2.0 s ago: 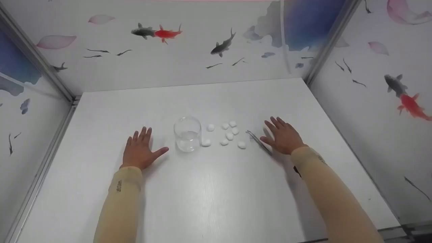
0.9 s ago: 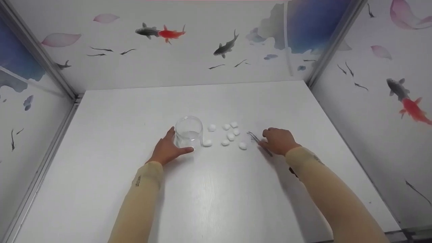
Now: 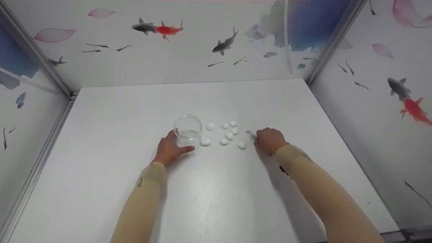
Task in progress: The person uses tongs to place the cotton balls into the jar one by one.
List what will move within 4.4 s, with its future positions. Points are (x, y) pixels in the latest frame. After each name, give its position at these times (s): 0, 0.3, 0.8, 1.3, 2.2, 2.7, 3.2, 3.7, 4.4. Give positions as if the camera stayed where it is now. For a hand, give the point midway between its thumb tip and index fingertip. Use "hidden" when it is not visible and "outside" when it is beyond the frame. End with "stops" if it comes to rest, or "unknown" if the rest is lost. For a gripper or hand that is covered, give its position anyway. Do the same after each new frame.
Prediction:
metal tweezers: (252, 136) (252, 134) (250, 140) (252, 144) (248, 139) (239, 128) (208, 119) (202, 126) (241, 122)
white cotton ball: (242, 145) (242, 145) (242, 145) (242, 145) (241, 142) (231, 130) (199, 120) (192, 129) (188, 143)
right hand: (262, 142) (261, 139) (258, 144) (258, 147) (258, 141) (250, 131) (219, 122) (213, 128) (250, 125)

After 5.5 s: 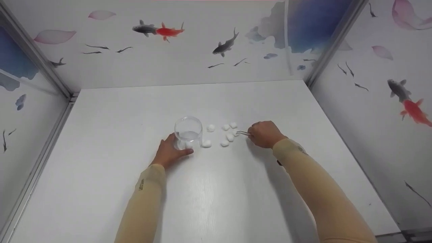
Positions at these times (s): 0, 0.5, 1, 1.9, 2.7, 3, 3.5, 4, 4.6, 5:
metal tweezers: (244, 133) (243, 133) (249, 130) (228, 119) (206, 129) (209, 126) (243, 121) (247, 124) (241, 124) (240, 125)
white cotton ball: (236, 133) (236, 133) (241, 130) (218, 117) (195, 132) hidden hidden hidden hidden hidden
right hand: (253, 136) (253, 135) (258, 133) (237, 122) (216, 131) (221, 129) (251, 125) (256, 128) (250, 127) (249, 128)

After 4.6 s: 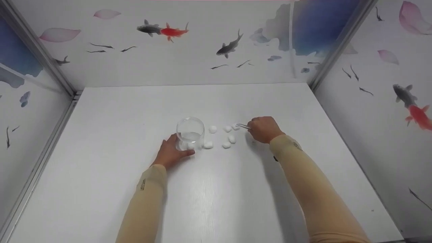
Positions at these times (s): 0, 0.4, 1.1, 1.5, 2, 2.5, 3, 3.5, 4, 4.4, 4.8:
metal tweezers: (244, 126) (242, 127) (242, 127) (246, 128) (246, 127) (237, 123) (216, 120) (207, 128) (211, 126) (229, 123) (241, 127)
white cotton ball: (236, 127) (236, 127) (237, 128) (240, 128) (240, 128) (231, 122) (208, 118) (198, 127) hidden hidden hidden
right hand: (252, 129) (251, 131) (253, 130) (256, 131) (256, 130) (247, 126) (226, 123) (217, 130) (222, 129) (238, 126) (251, 131)

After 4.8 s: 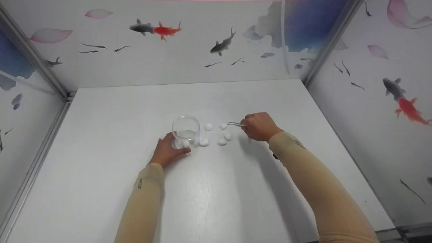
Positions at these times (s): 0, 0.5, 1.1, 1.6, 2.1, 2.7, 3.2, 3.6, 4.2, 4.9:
metal tweezers: (236, 124) (237, 130) (236, 133) (235, 135) (234, 136) (236, 131) (229, 121) (212, 118) (200, 123) (202, 125)
white cotton ball: (227, 136) (227, 136) (227, 136) (227, 136) (228, 137) (230, 133) (223, 123) (205, 119) (193, 123) hidden
right hand: (246, 128) (246, 134) (246, 136) (243, 138) (244, 138) (247, 133) (239, 124) (223, 121) (212, 125) (214, 128)

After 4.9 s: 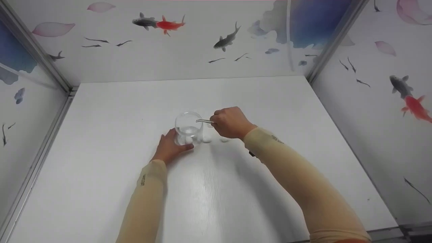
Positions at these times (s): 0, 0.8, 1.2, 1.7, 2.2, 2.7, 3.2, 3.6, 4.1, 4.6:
metal tweezers: (205, 122) (234, 119) (242, 122) (246, 121) (242, 122) (235, 121) (233, 123) (232, 123) (236, 121) (231, 117)
right hand: (217, 124) (242, 123) (251, 125) (255, 125) (251, 125) (244, 125) (242, 127) (243, 127) (246, 124) (241, 120)

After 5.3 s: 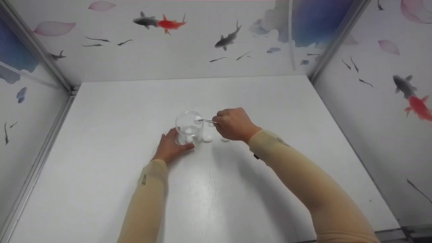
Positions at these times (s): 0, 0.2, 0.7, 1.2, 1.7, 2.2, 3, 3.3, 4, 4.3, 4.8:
metal tweezers: (208, 121) (206, 122) (206, 123) (211, 122) (234, 132) (237, 137) (236, 138) (235, 137) (232, 139) (234, 136) (227, 123)
white cotton ball: (225, 139) (225, 139) (225, 139) (225, 139) (225, 139) (225, 139) (225, 139) (225, 139) (225, 140) (227, 137) (221, 123)
right hand: (219, 124) (218, 125) (218, 127) (223, 125) (244, 135) (245, 140) (245, 141) (243, 140) (241, 142) (242, 139) (237, 125)

